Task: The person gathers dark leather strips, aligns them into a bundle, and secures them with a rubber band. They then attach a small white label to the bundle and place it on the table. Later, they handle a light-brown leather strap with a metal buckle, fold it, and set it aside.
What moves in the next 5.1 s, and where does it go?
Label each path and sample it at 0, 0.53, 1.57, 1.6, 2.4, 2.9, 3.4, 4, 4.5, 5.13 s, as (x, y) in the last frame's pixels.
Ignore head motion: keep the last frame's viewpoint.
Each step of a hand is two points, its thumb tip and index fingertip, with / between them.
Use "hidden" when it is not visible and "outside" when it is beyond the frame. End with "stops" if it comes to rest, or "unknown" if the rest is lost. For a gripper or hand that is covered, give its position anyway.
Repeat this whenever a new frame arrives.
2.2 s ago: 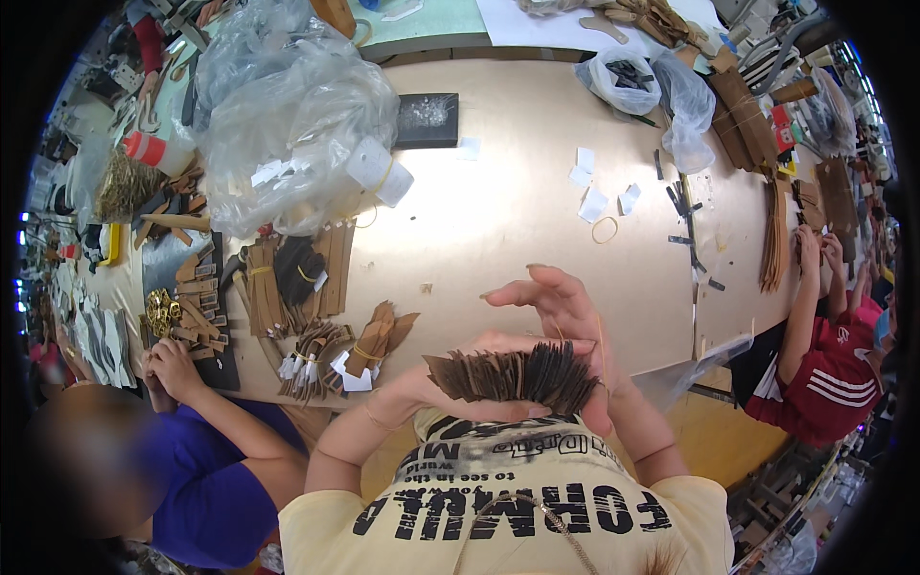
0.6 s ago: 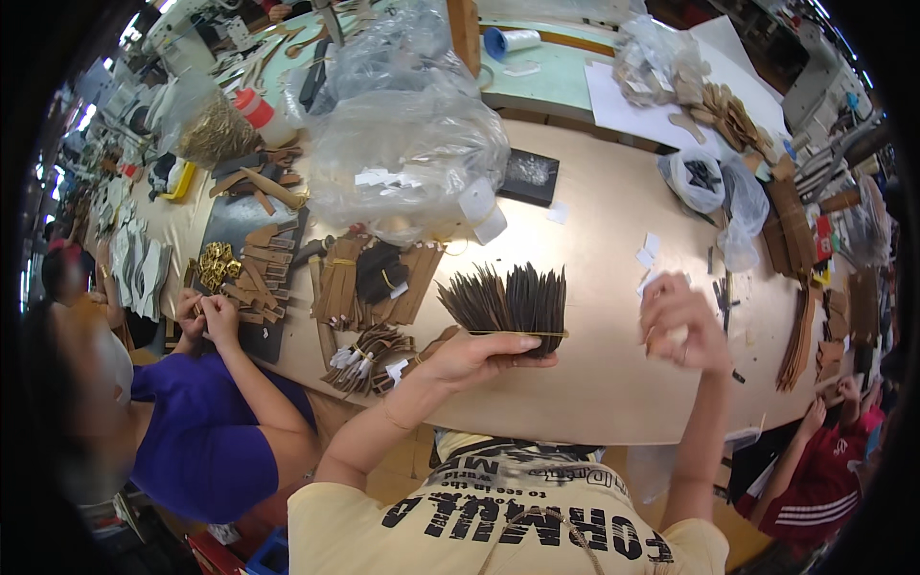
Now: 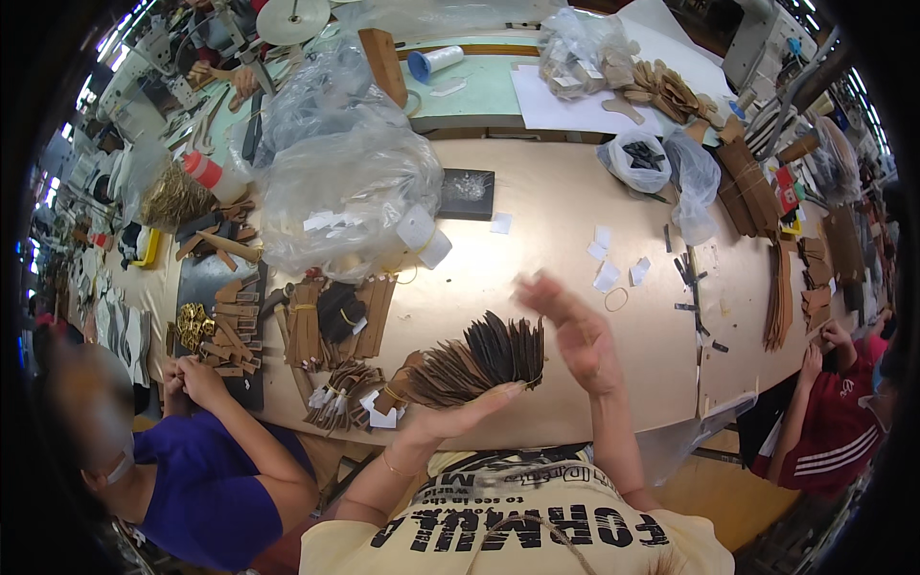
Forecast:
bundle of dark leather strips: (477, 362) (512, 407) (567, 344) (568, 338) (507, 290) (507, 281) stops
yellow rubber band: (496, 382) hidden (544, 347) (546, 340) (506, 298) (509, 284) stops
green pen: hidden hidden hidden hidden (641, 196) (651, 216) (689, 236) (681, 247) (671, 236) (694, 243)
left hand: (513, 388)/(521, 360) (538, 427)/(545, 391) (532, 364)/(522, 310) (518, 353)/(512, 305) (497, 275)/(459, 254) (518, 381)/(513, 324) unknown
right hand: (582, 365)/(541, 274) (511, 441)/(499, 381) (547, 375)/(558, 322) (553, 374)/(561, 319) (652, 203)/(659, 191) (662, 223)/(664, 213) (668, 216)/(674, 224) (665, 216)/(673, 235) (645, 211)/(656, 228) (677, 221)/(683, 239)

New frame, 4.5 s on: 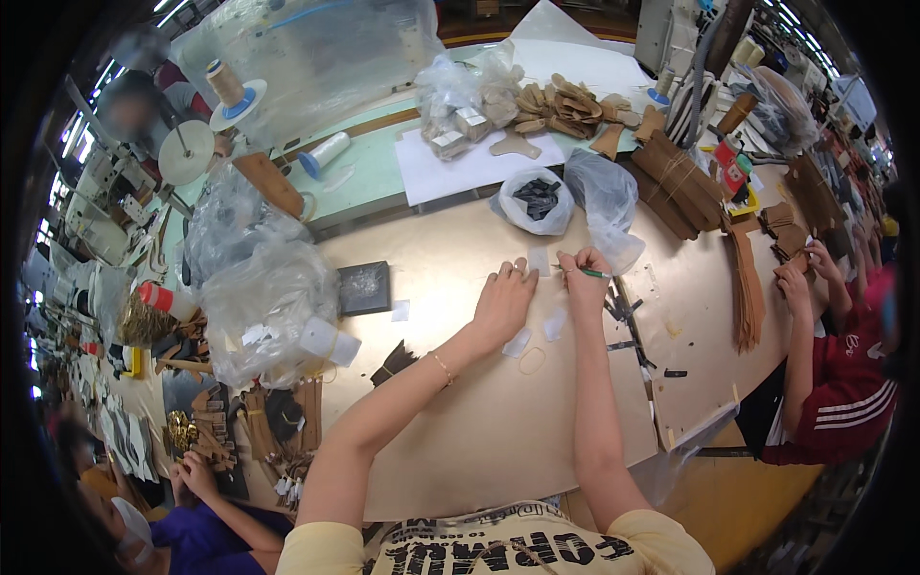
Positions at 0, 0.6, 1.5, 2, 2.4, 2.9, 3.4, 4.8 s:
green pen: (591, 272) (619, 273) (534, 280) (536, 311) (536, 313) (540, 312) (547, 304) (592, 296)
small white label: (519, 338) (519, 338) (519, 338) (497, 315) (495, 317) (496, 316) (497, 314) (442, 409)
left hand: (521, 293)/(532, 270) (511, 290)/(508, 256) (479, 309)/(481, 296) (490, 341)/(493, 320) (490, 340)/(493, 319) (494, 338)/(494, 319) (499, 338)/(496, 319) (455, 409)/(451, 399)
right hand: (560, 251)/(576, 266) (597, 252)/(608, 270) (502, 275)/(520, 282) (509, 295)/(521, 308) (511, 299)/(522, 309) (518, 300)/(527, 305) (522, 296)/(529, 303) (471, 391)/(467, 365)

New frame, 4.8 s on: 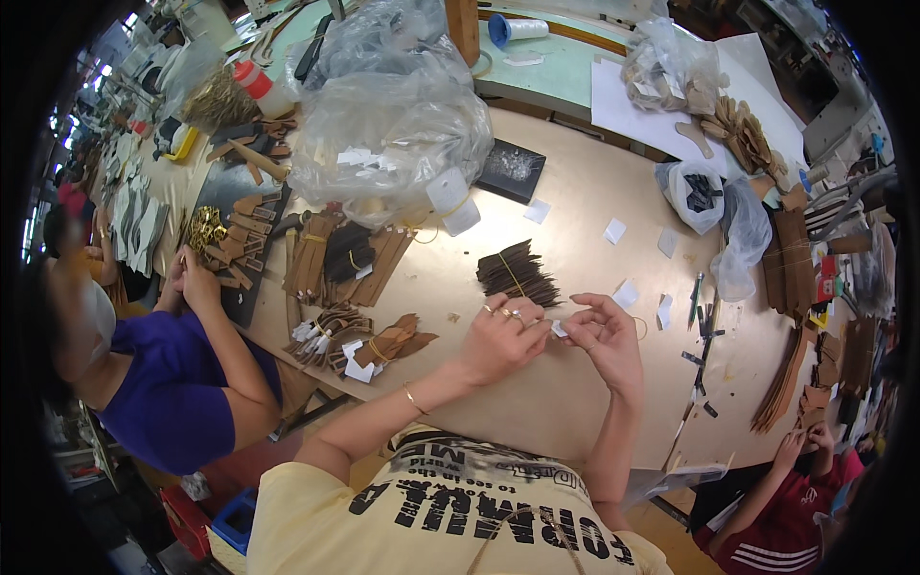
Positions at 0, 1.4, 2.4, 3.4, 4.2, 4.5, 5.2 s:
small white label: (558, 329) (515, 278) (504, 274) (511, 279) stops
translucent plastic bag: (742, 237) (742, 237) (742, 237) (745, 240) (718, 284) stops
left hand: (541, 333)/(546, 323) (504, 277)/(508, 256) (516, 300)/(500, 242) (721, 251)/(726, 245) (607, 445)/(634, 407) (606, 451)/(622, 417) (602, 456)/(614, 423)
right hand: (568, 324)/(572, 297) (524, 270)/(531, 250) (593, 331)/(604, 320) (764, 289)/(775, 275) (726, 345)/(732, 331) (721, 356)/(731, 339) (711, 359)/(729, 341)

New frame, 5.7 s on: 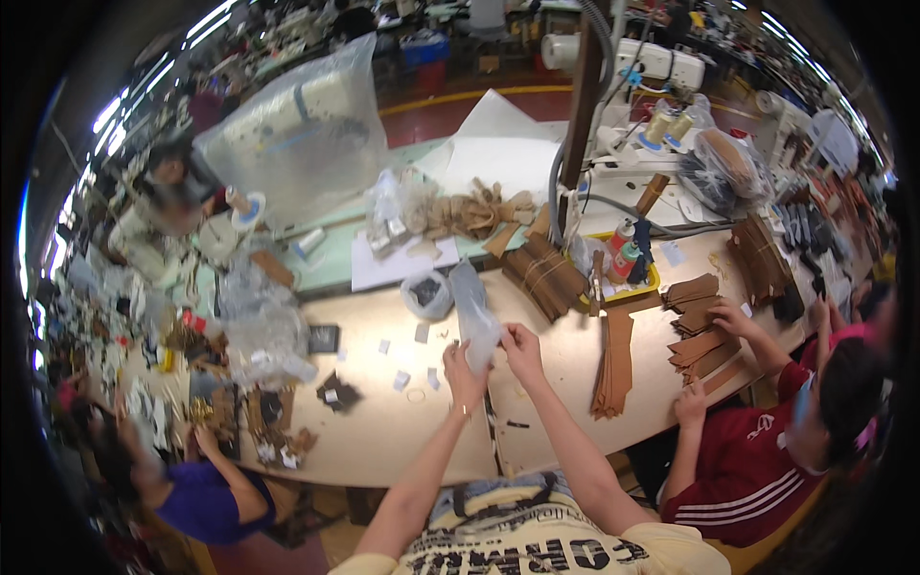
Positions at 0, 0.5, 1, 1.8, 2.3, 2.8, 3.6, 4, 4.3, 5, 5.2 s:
bundle of dark leather strips: (338, 392) (338, 392) (338, 392) (338, 392) (333, 391) (398, 440) (436, 478) (435, 482) (435, 469) (477, 453) (477, 451)
translucent plastic bag: (474, 319) (477, 298) (489, 358) (430, 458) (437, 457) (456, 454) (475, 446) (498, 442) (496, 443) (490, 431) (490, 430)
left hand: (488, 365)/(465, 341) (443, 300)/(457, 296) (446, 346)/(467, 341) (380, 438)/(343, 417) (339, 409)/(314, 380) (370, 457)/(399, 415) (451, 507)/(410, 454) (446, 491)/(423, 469) (447, 480)/(426, 463) (486, 462)/(458, 450) (486, 462)/(459, 451)
right hand: (501, 334)/(499, 330) (523, 301)/(515, 305) (534, 317)/(516, 316) (443, 430)/(427, 435) (436, 434)/(426, 441) (442, 421)/(433, 430) (470, 420)/(459, 421) (485, 441)/(482, 445) (485, 435)/(479, 439) (503, 433)/(493, 432) (503, 427)/(494, 426)

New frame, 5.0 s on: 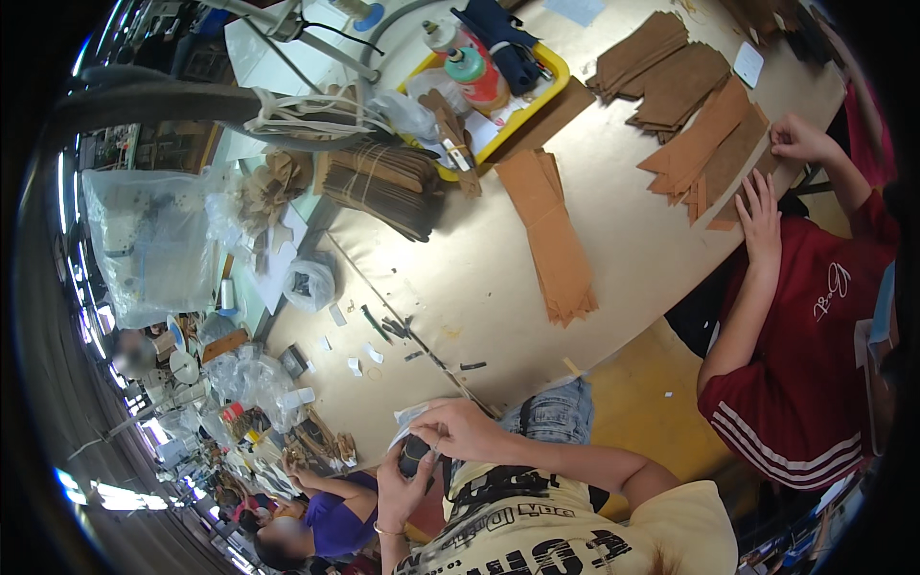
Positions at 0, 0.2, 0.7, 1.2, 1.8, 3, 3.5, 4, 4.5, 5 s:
bundle of dark leather strips: (414, 454) (414, 452) (410, 443) (415, 424) (416, 432) (412, 443) (414, 445) (414, 450) (424, 473) (407, 470)
yellow rubber band: hidden hidden hidden hidden hidden hidden hidden (438, 424) (453, 447) (434, 442)
translucent plastic bag: (414, 428) (416, 425) (431, 428) (443, 429) (446, 432) (434, 424) (415, 427) (415, 426) (415, 442) (405, 443)
left hand: (432, 455)/(411, 440) (432, 453)/(417, 437) (431, 443)/(414, 422) (426, 423)/(411, 405) (429, 426)/(416, 407) (427, 435)/(418, 419) (441, 435)/(435, 423) (450, 442)/(430, 419) (466, 462)/(440, 437) (445, 455)/(419, 438)
right hand: (421, 433)/(416, 430) (418, 427)/(414, 423) (416, 418)/(416, 412) (404, 416)/(403, 399) (421, 417)/(407, 409) (419, 419)/(415, 413) (431, 411)/(427, 402) (434, 417)/(432, 408) (435, 442)/(433, 431) (411, 449)/(409, 442)

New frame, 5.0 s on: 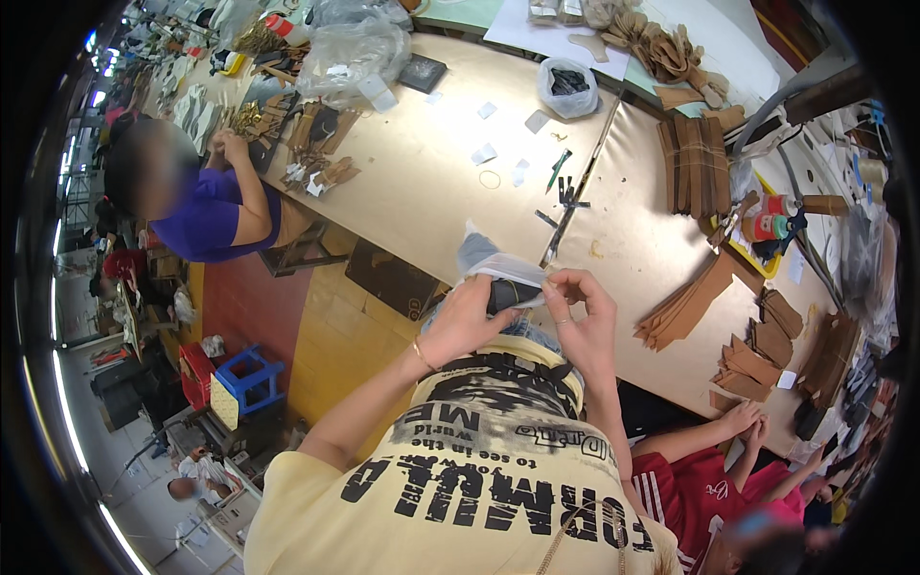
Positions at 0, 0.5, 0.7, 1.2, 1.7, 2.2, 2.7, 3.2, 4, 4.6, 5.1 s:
bundle of dark leather strips: (506, 295) (500, 277) hidden hidden hidden hidden hidden hidden hidden hidden hidden
green pen: (556, 170) (556, 170) (556, 170) (556, 170) (556, 170) (556, 170) (556, 170) (561, 168) (543, 152) stops
translucent plastic bag: (493, 264) (512, 258) (552, 234) (665, 93) (668, 122) stops
white paper slip: (483, 154) (483, 154) (483, 154) (483, 154) (483, 154) (483, 154) (516, 148) (499, 119) stops
white paper slip: (519, 172) (519, 172) (519, 172) (519, 172) (519, 172) (519, 172) (522, 175) (506, 139) stops
bunch of small black strips: (568, 196) (568, 196) (568, 196) (568, 196) (568, 196) (568, 196) (568, 196) (566, 183) (573, 119) stops
left hand: (511, 312)/(498, 273) (467, 297)/(475, 294) (499, 223)/(504, 218) (643, 100)/(640, 99) (610, 280)/(629, 242) (469, 206)/(457, 174) (522, 188)/(511, 148) (540, 206)/(560, 190) (515, 239)/(530, 217) (503, 250)/(511, 226) (510, 242)/(516, 221)
right hand: (549, 289)/(553, 282) (593, 281)/(600, 280) (643, 209)/(654, 213) (741, 105)/(746, 100) (750, 147)/(754, 148) (563, 305)/(575, 299) (583, 226)/(587, 227) (545, 229)/(581, 204) (555, 242)/(572, 227) (597, 227)/(603, 225) (583, 225)/(591, 224)

